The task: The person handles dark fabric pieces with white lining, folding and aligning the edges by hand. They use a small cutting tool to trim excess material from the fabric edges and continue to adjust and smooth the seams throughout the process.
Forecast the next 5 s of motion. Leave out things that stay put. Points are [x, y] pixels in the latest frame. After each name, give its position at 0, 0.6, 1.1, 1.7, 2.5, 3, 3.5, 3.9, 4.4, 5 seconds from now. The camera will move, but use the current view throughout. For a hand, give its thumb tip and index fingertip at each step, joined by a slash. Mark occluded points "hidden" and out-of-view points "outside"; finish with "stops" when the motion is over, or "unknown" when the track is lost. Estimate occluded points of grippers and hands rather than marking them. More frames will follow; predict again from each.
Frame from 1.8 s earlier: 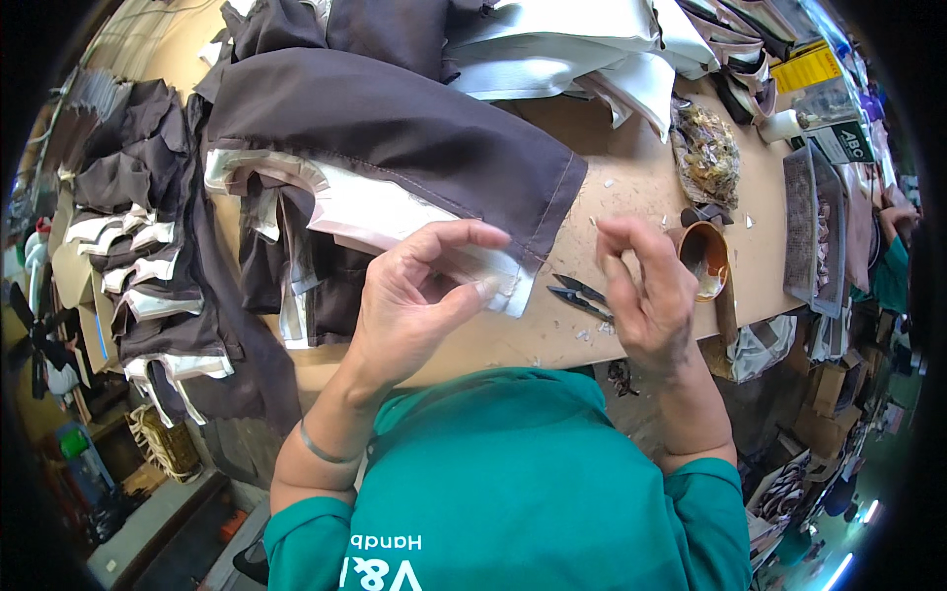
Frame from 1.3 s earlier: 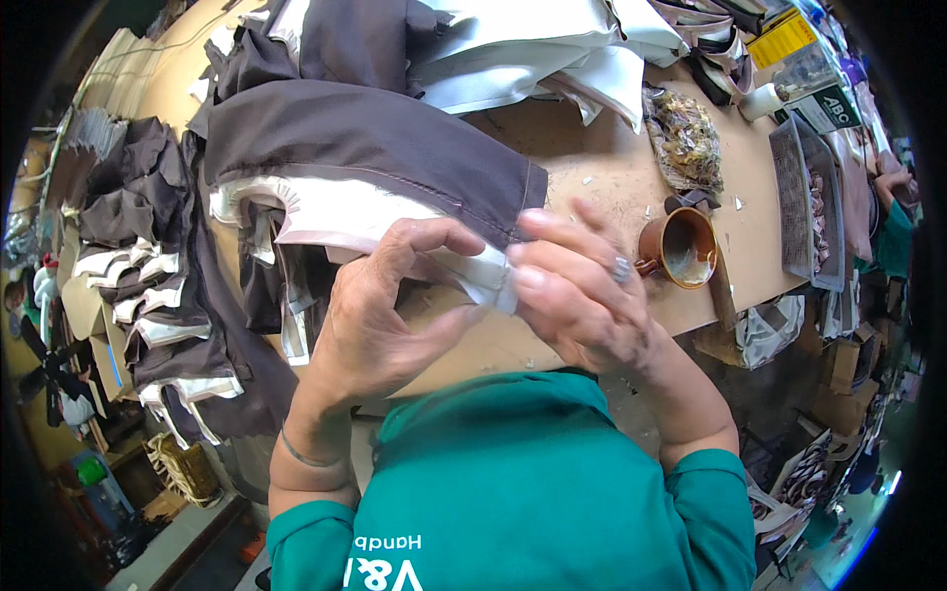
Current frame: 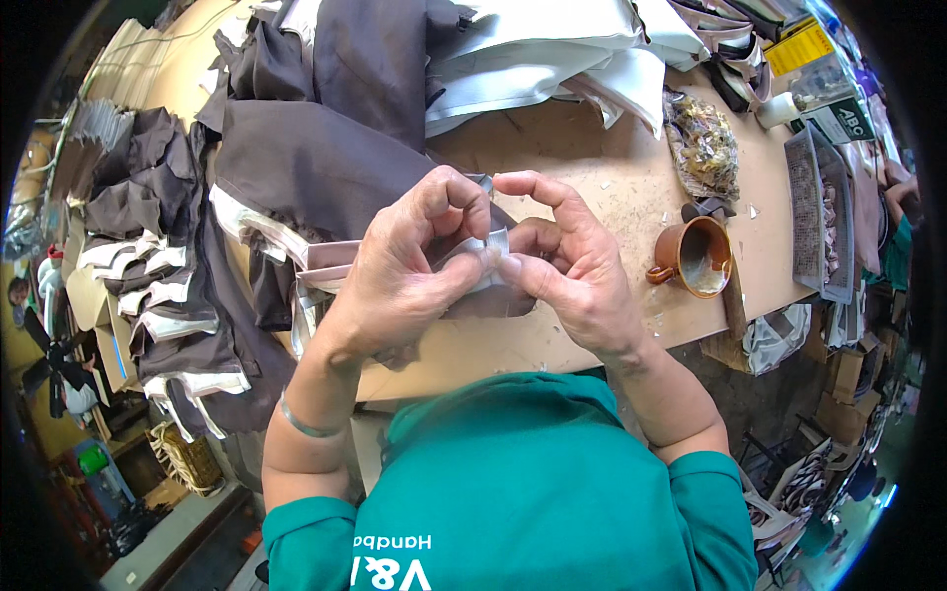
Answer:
dark fabric panel with white trim: [340, 185] [344, 189] [350, 192] [351, 192] [343, 193] [337, 193] [380, 221] [380, 218] [387, 224] [388, 225]
left hand: [490, 255]/[483, 220] [494, 267]/[496, 212] [501, 258]/[497, 213] [505, 252]/[500, 210] [499, 241]/[469, 215] [481, 237]/[451, 213] [451, 309]/[456, 297] [469, 322]/[465, 299] [434, 297]/[449, 295] [403, 296]/[433, 278]
right hand: [507, 265]/[502, 181] [515, 261]/[509, 187] [532, 267]/[543, 198] [538, 246]/[531, 190] [524, 259]/[496, 221] [556, 290]/[554, 216] [691, 315]/[710, 262] [689, 304]/[702, 268] [614, 343]/[598, 311] [537, 358]/[500, 326]

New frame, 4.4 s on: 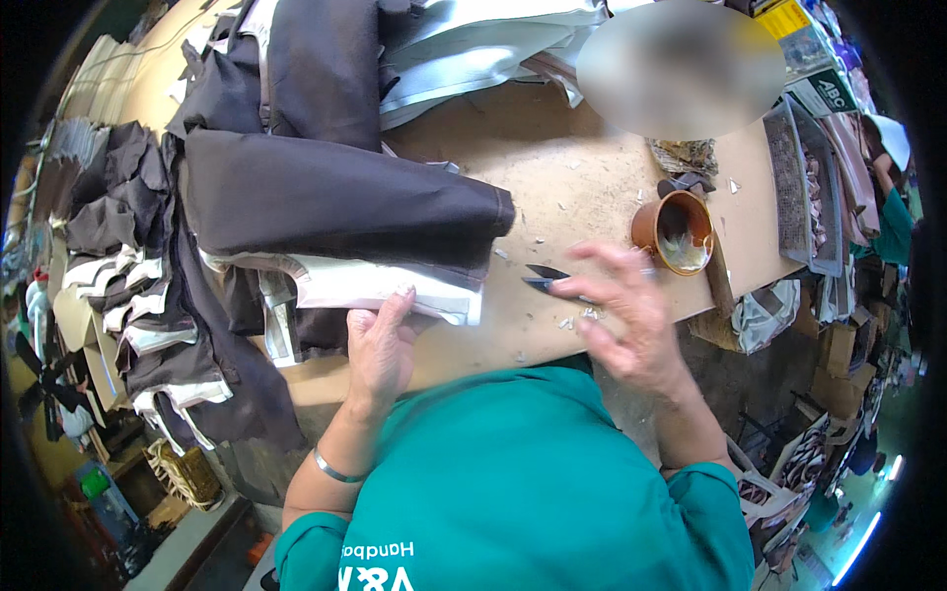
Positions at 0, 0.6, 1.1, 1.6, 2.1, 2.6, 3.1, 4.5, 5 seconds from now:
dark fabric panel with white trim: [348, 219] [346, 219] [352, 210] [354, 214] [351, 206] [345, 212] [310, 198] [260, 237] [265, 230]
left hand: [400, 290]/[415, 286] [365, 289]/[395, 270] [379, 282]/[405, 271] [374, 273]/[399, 267] [365, 263]/[389, 252] [447, 325]/[429, 289] [411, 288]/[408, 277] [447, 285]/[475, 251] [451, 276]/[481, 246]
right hand: [590, 325]/[570, 293] [510, 346]/[466, 314] [482, 339]/[459, 302] [533, 331]/[514, 309] [654, 274]/[662, 231] [678, 290]/[695, 253] [558, 335]/[556, 284] [495, 299]/[512, 198] [481, 292]/[494, 182]

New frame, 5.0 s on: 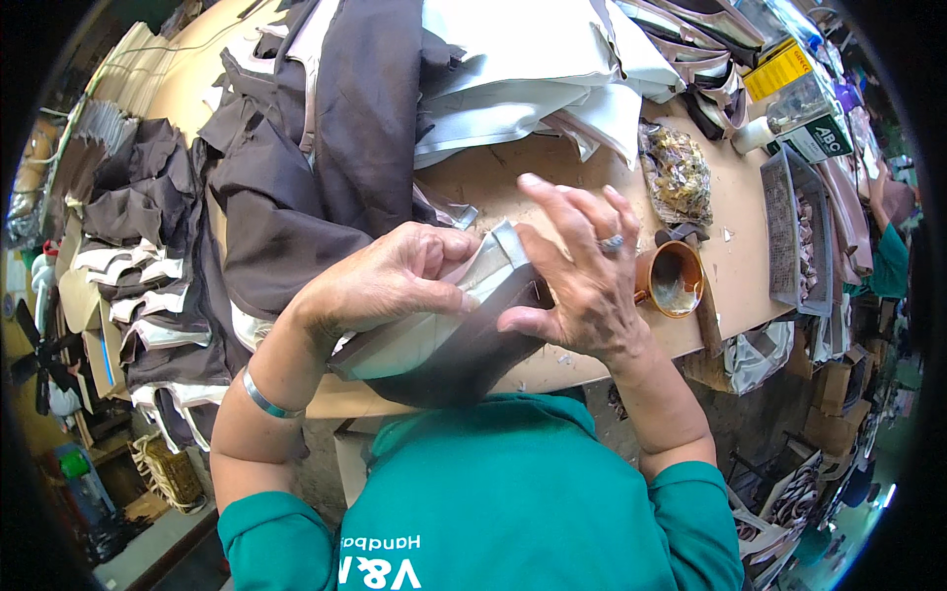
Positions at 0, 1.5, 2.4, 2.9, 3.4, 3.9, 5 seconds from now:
dark fabric panel with white trim: [311, 251] [354, 251] [298, 263] [332, 274] [197, 229] [390, 59] [429, 140]
left hand: [473, 309]/[499, 285] [475, 315]/[502, 280] [487, 320]/[496, 292] [484, 365]/[502, 283] [272, 151]/[318, 114] [237, 98]/[268, 80] [460, 293]/[461, 271]
right hand: [497, 324]/[514, 231] [661, 336]/[684, 311] [512, 328]/[526, 233] [595, 267]/[619, 166] [706, 194]/[715, 125] [551, 245]/[580, 169] [505, 317]/[524, 289]

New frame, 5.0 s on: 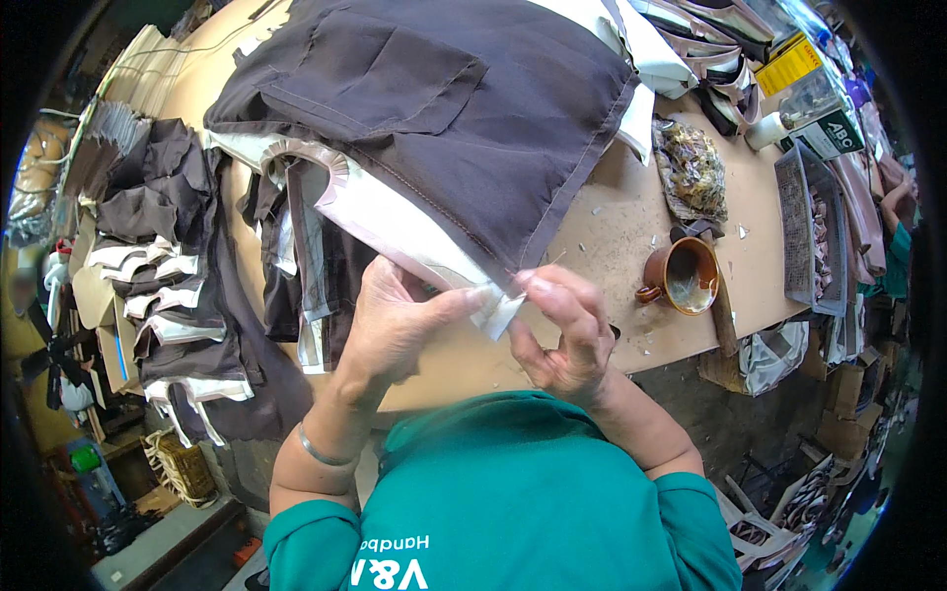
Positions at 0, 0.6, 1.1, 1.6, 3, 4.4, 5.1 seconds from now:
dark fabric panel with white trim: [436, 133] [409, 114] [210, 81] [167, 142] [174, 153] stops
dark fabric panel with white trim: [372, 97] [372, 97] [372, 97] [372, 97] [449, 126] [483, 165] [481, 157]
left hand: [471, 286]/[472, 265] [372, 225]/[344, 184] [92, 135]/[78, 99] [151, 201]/[130, 191] [444, 257]/[405, 221] [475, 285]/[469, 254] [484, 277]/[491, 238]
right hand: [517, 311]/[534, 281] [496, 343]/[486, 343] [515, 317]/[494, 301] [509, 278]/[483, 256] [539, 262]/[550, 206] [546, 341]/[538, 293] [556, 336]/[564, 284]

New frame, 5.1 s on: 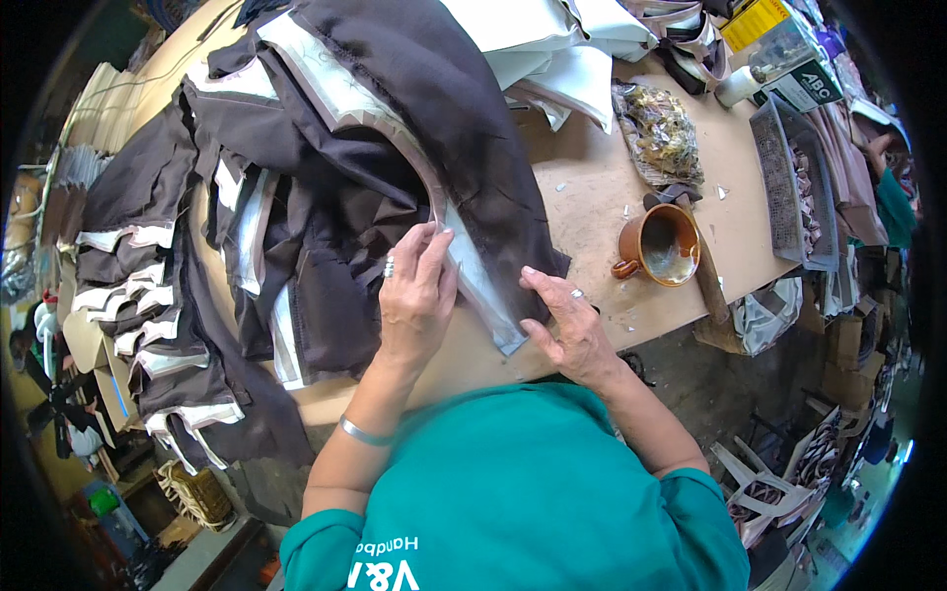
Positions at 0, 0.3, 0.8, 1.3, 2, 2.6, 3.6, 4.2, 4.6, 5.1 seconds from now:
dark fabric panel with white trim: [432, 148] [440, 156] [482, 145] stops
left hand: [449, 270]/[450, 231] [501, 314]/[505, 276] [565, 314]/[555, 252] [574, 317]/[558, 241] [556, 310]/[559, 241] [569, 316]/[552, 240] [572, 318]/[568, 264] [578, 314]/[571, 259] [572, 319]/[560, 261] [567, 311]/[552, 257]
right hand: [532, 323]/[532, 269] [570, 319]/[576, 263] [646, 297]/[660, 262] [618, 330]/[631, 279] [652, 257]/[653, 215] [659, 331]/[680, 294] [616, 298]/[622, 254] [600, 328]/[599, 276] [651, 281]/[659, 231] [632, 354]/[620, 282]

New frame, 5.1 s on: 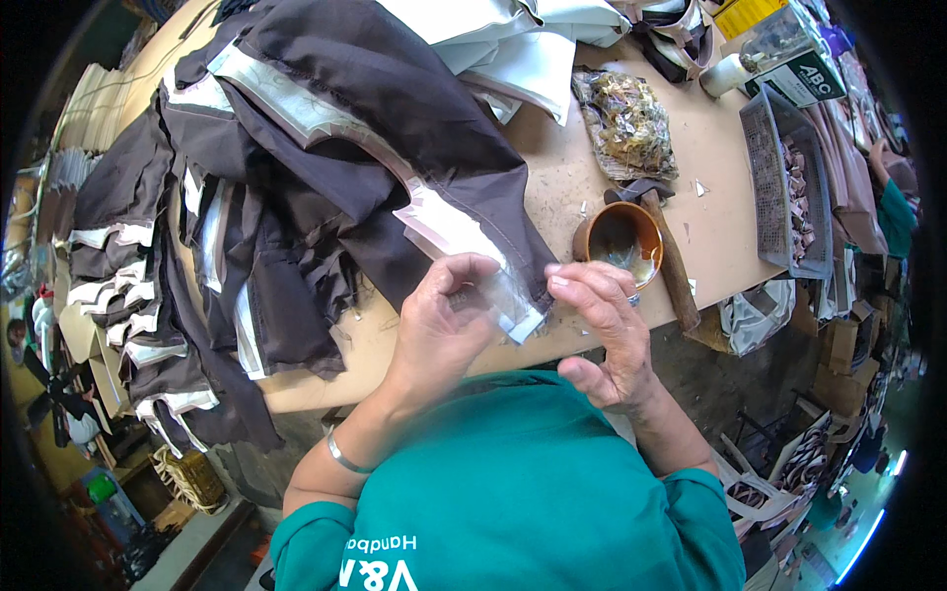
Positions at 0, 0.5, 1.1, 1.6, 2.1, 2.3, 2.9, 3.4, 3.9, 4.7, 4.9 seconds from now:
dark fabric panel with white trim: [407, 148] [411, 148] [417, 147] [415, 145] [406, 145] [408, 148] [423, 156] [427, 158] [422, 150] [432, 154] [439, 153]
black thread snips: hidden hidden hidden hidden [523, 312] [533, 315] [567, 324] [563, 309] [558, 292] [554, 277] [613, 256]
left hand: [501, 316]/[487, 260] [496, 320]/[493, 245] [497, 314]/[486, 232] [485, 312]/[471, 231] [391, 295]/[380, 217] [428, 294]/[426, 225] [478, 306]/[467, 238] [492, 313]/[475, 245] [495, 304]/[479, 235] [497, 305]/[487, 242] [499, 302]/[492, 241]
right hand: [561, 369]/[551, 291] [507, 391]/[509, 309] [551, 345]/[560, 311] [532, 262]/[508, 202] [549, 322]/[541, 288] [527, 333]/[515, 304] [551, 338]/[574, 273] [543, 311]/[556, 255] [545, 293]/[574, 229] [549, 283]/[577, 210] [577, 266]/[617, 195]

